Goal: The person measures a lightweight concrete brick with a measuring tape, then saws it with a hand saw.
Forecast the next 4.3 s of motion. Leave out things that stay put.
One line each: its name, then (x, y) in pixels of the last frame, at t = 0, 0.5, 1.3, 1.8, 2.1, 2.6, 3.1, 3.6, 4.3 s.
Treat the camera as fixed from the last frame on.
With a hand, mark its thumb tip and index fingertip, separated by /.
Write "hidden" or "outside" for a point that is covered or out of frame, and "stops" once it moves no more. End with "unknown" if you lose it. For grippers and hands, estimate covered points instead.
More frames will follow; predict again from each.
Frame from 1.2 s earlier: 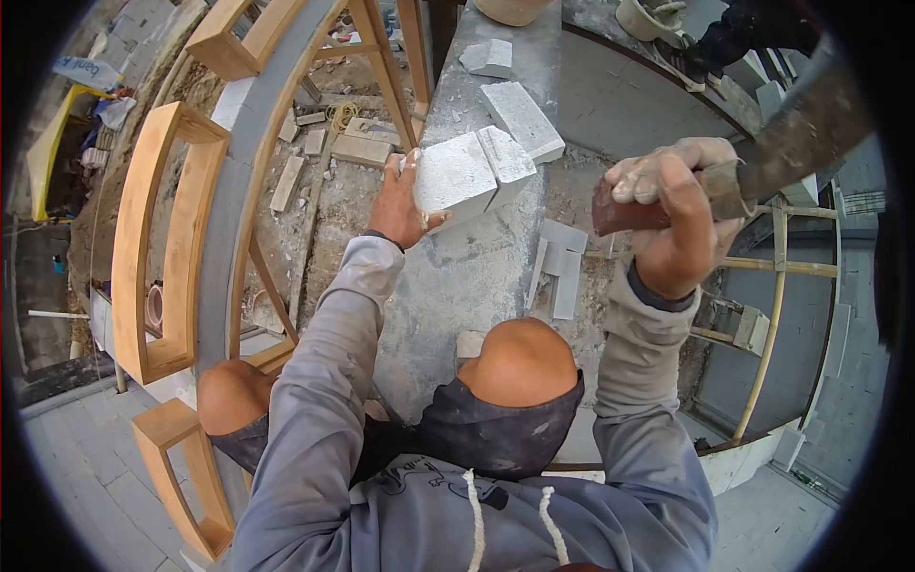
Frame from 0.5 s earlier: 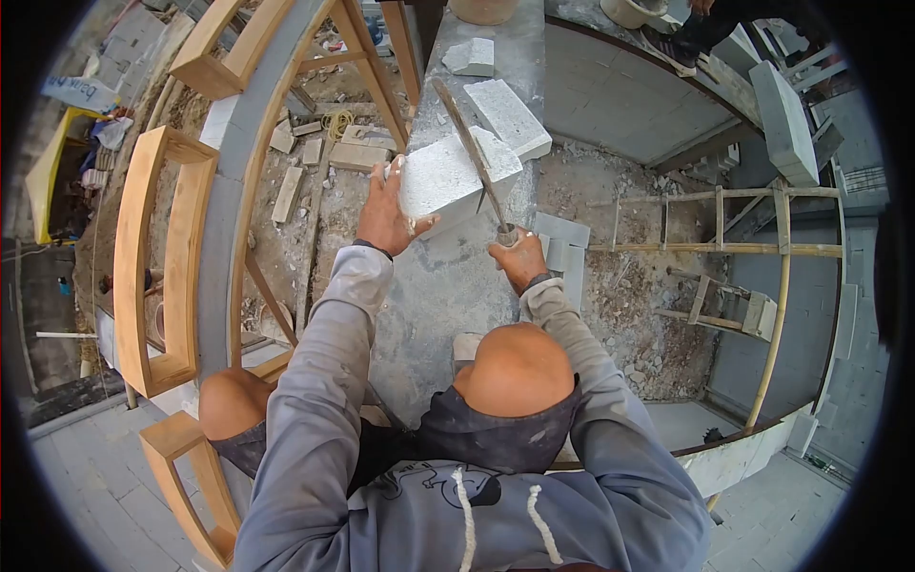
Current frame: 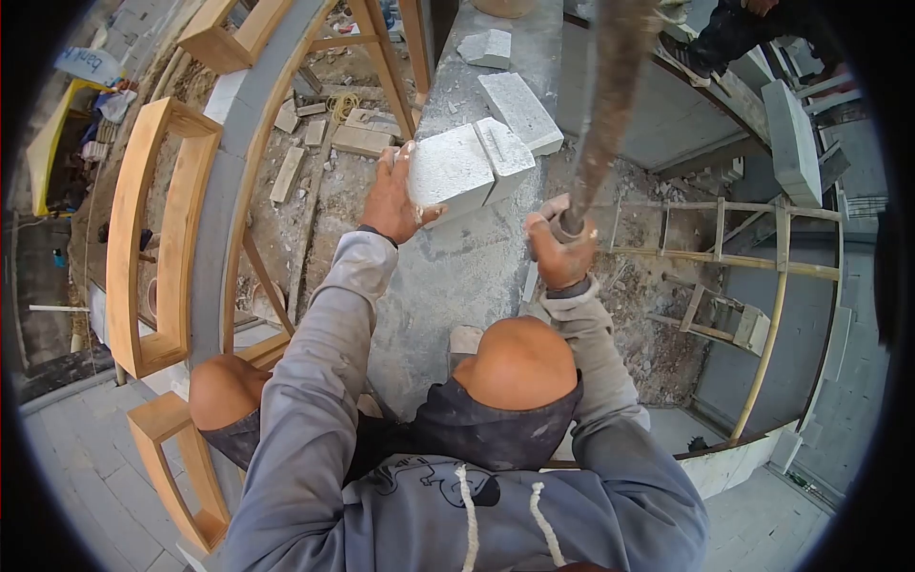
rusty machete with wooden handle: (606, 122) (528, 138) (487, 105) (589, 201) (544, 187) (442, 199) (438, 230) (428, 218) (448, 242)
thick white concrete block: (450, 172) (453, 174) (410, 221) (417, 231) (426, 233) (426, 252) stops
flat white concrete slab: (506, 153) (506, 153) (507, 134) (500, 200) stops
left hand: (440, 215)/(406, 147) (444, 212)/(407, 146) (396, 266)/(365, 197) (399, 277)/(372, 201) (415, 276)/(390, 196) (424, 296)/(386, 227) (429, 295)/(386, 228) (435, 289)/(384, 228) (437, 287)/(385, 228)
right hand: (535, 236)/(538, 238) (519, 233)/(524, 231) (502, 172)/(516, 139) (539, 231)/(551, 219) (530, 254)/(543, 241) (485, 285)/(487, 273) (479, 282)/(475, 270) (479, 272)/(476, 263) (482, 281)/(482, 272)

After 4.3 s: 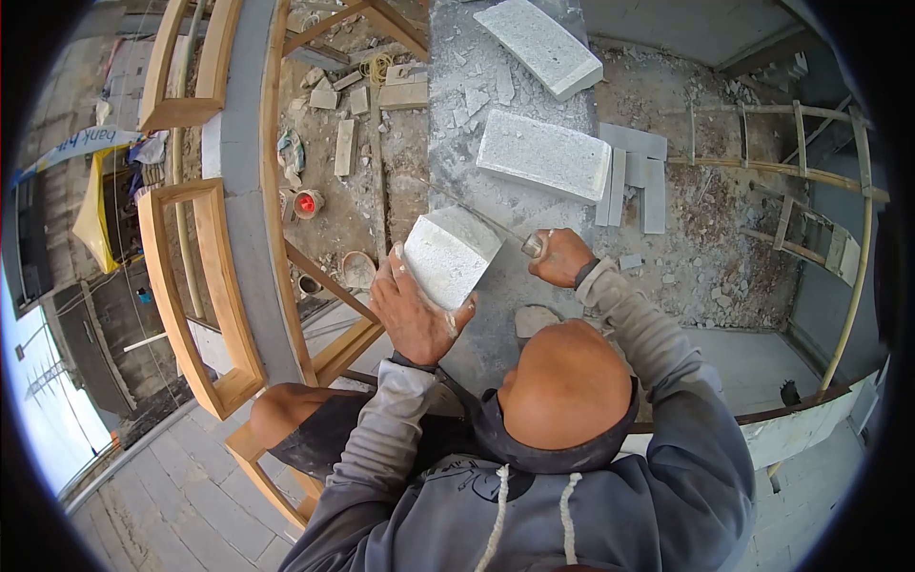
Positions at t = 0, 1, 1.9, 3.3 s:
rusty machete with wooden handle: (489, 223) (455, 228) (435, 242) (501, 212)
thick white concrete block: (452, 257) (434, 274) (422, 296) (393, 293)
left hand: (473, 296)/(397, 247) (463, 311)/(381, 278) (452, 341)/(370, 319) (401, 322)/(329, 295)
right hand: (536, 263)/(536, 249) (512, 253)/(507, 237) (510, 253)/(504, 237) (558, 248)/(555, 216)

